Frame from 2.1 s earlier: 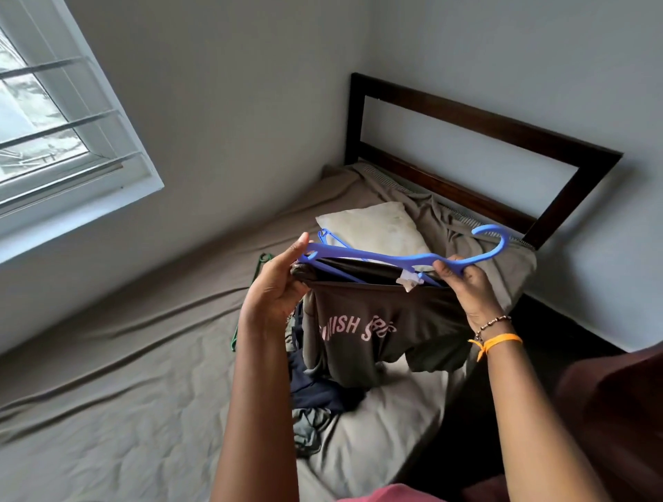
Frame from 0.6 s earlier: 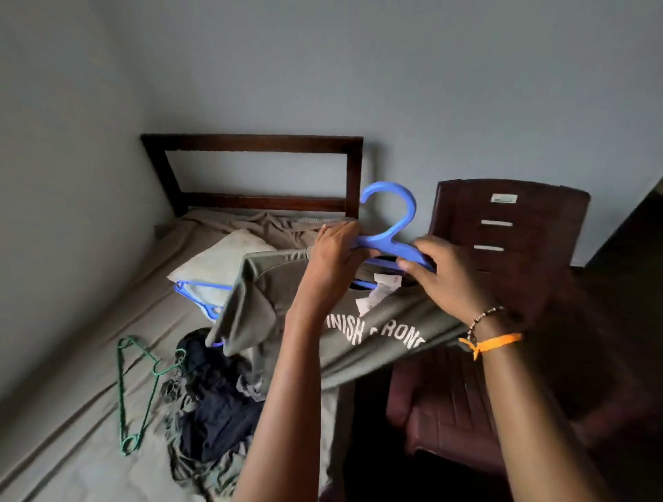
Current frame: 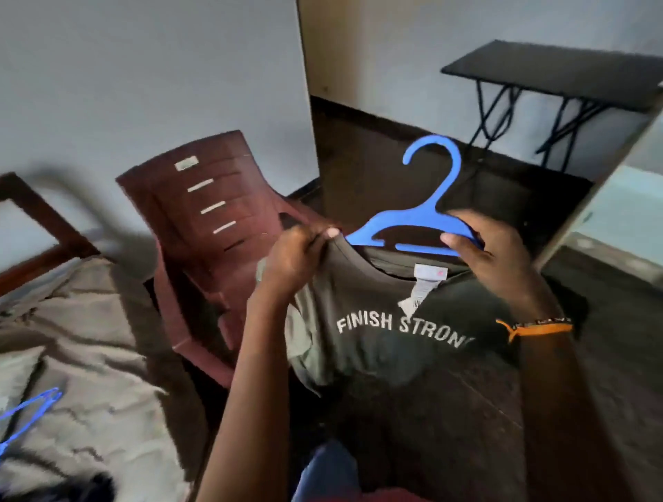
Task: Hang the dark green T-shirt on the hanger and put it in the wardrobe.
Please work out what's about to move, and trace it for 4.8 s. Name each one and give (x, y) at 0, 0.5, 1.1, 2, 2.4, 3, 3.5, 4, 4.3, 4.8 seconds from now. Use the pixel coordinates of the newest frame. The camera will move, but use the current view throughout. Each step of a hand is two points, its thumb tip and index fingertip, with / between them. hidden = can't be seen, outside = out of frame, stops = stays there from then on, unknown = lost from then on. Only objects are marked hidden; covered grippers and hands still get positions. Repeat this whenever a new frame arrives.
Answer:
dark green FINISH STRONG T-shirt: (399, 336) outside outside outside outside hidden hidden outside stops
blue plastic hanger: (420, 219) outside outside outside hidden hidden hidden hidden hidden hidden
left hand: (336, 229)/(338, 246) outside outside outside outside unknown
right hand: (442, 233)/(436, 214) outside outside outside unknown

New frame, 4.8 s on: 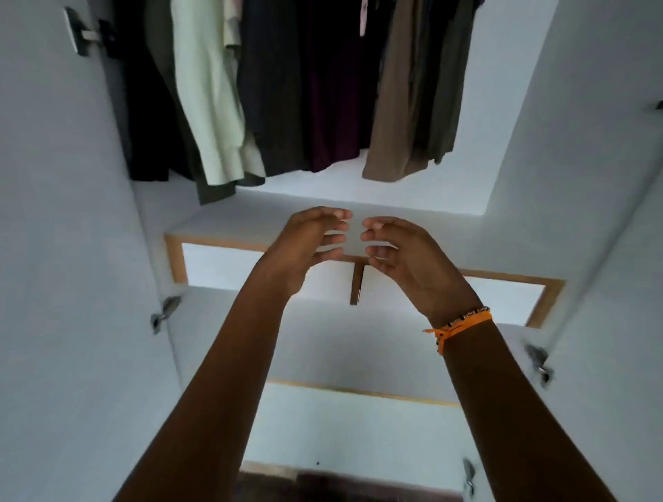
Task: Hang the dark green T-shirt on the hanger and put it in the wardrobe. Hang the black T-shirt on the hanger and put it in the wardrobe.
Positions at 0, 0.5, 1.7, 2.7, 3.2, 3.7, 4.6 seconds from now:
left hand: (343, 216)/(353, 217) outside unknown
right hand: (373, 226)/(361, 226) outside unknown

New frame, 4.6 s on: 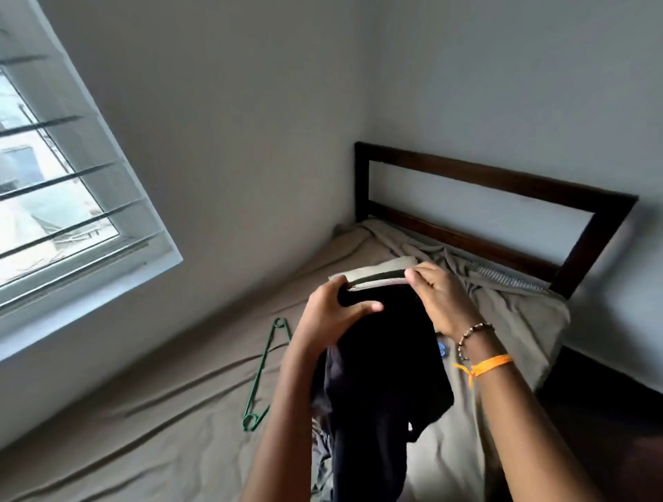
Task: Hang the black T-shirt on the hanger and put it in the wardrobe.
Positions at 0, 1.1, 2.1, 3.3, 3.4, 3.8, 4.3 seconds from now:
black NASA T-shirt: (381, 378) (384, 407) (390, 443) (370, 421) (371, 401) (384, 407) (398, 401)
blue plastic hanger: (442, 350) (442, 350) (442, 350) (443, 275) (418, 298) (453, 325) (483, 313)
left hand: (379, 298)/(350, 301) (294, 324)/(296, 321) (375, 394)/(374, 394) (366, 323)/(367, 326) (357, 307)/(354, 312) (320, 280)/(346, 299) (356, 292)/(362, 304)
right hand: (405, 268)/(402, 289) (470, 349)/(446, 342) (413, 377)/(407, 378) (417, 311)/(410, 333) (424, 322)/(421, 337) (464, 333)/(470, 318) (513, 332)/(511, 304)

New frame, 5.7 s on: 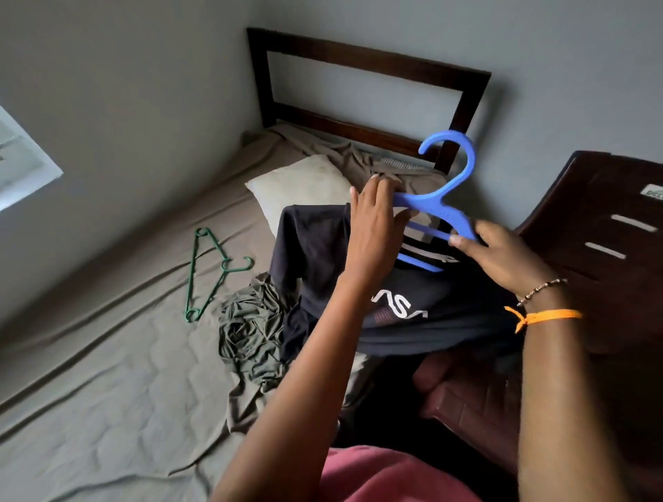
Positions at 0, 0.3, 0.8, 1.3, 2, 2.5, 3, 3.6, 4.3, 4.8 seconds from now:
black NASA T-shirt: (399, 300) (531, 421) hidden hidden hidden hidden hidden hidden hidden hidden
blue plastic hanger: (430, 205) (624, 289) hidden hidden hidden hidden hidden hidden hidden hidden
left hand: (402, 212)/(395, 199) (545, 273)/(516, 261) outside unknown
right hand: (447, 236)/(441, 233) (629, 337)/(624, 350) unknown

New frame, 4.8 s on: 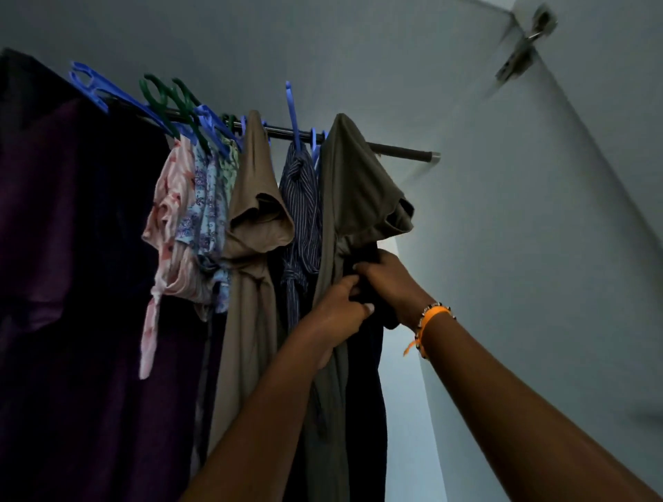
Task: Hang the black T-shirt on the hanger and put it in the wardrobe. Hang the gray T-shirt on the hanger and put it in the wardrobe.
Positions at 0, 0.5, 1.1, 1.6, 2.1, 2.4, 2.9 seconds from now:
black NASA T-shirt: (368, 352) (349, 323) (349, 323) hidden hidden hidden hidden
left hand: (371, 304)/(367, 272) outside/(328, 484) unknown
right hand: (355, 268)/(351, 267) (351, 480)/(310, 498) unknown

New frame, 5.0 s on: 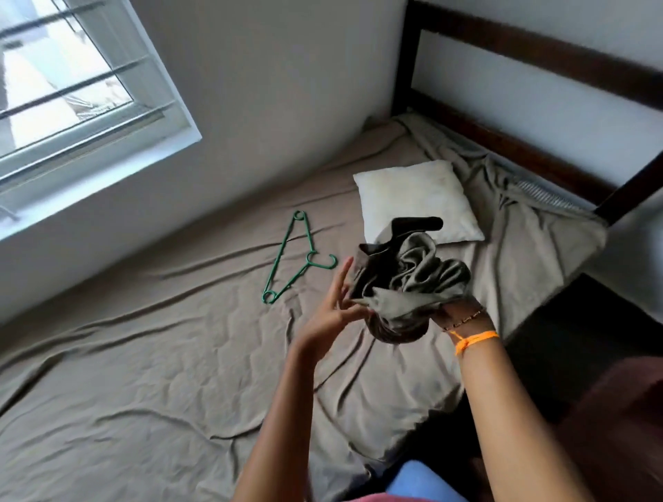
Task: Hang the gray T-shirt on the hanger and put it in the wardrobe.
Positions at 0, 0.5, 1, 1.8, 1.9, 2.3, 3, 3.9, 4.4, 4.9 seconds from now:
gray printed T-shirt: (406, 282) (376, 292) (384, 248) (391, 269) (401, 276) (374, 284) (338, 276) (337, 364) (331, 375) (340, 365)
green plastic hanger: (295, 257) (295, 257) (295, 257) (295, 257) (295, 257) (295, 257) (295, 257) (295, 257) (286, 252) (329, 274)
left hand: (368, 319)/(369, 284) (388, 264)/(386, 233) (357, 256)/(351, 255) (337, 219)/(327, 213) (357, 192)/(362, 210) (416, 221)/(396, 203) (277, 188)/(280, 198) (295, 335)/(296, 339) (293, 354)/(297, 352) (296, 346)/(298, 345)
right hand: (418, 286)/(407, 297) (421, 273)/(410, 229) (424, 188)/(414, 156) (440, 142)/(448, 168) (416, 156)/(409, 175) (407, 191)/(402, 181) (379, 260)/(377, 268) (317, 308)/(311, 302) (287, 271)/(291, 278) (345, 292)/(341, 292)

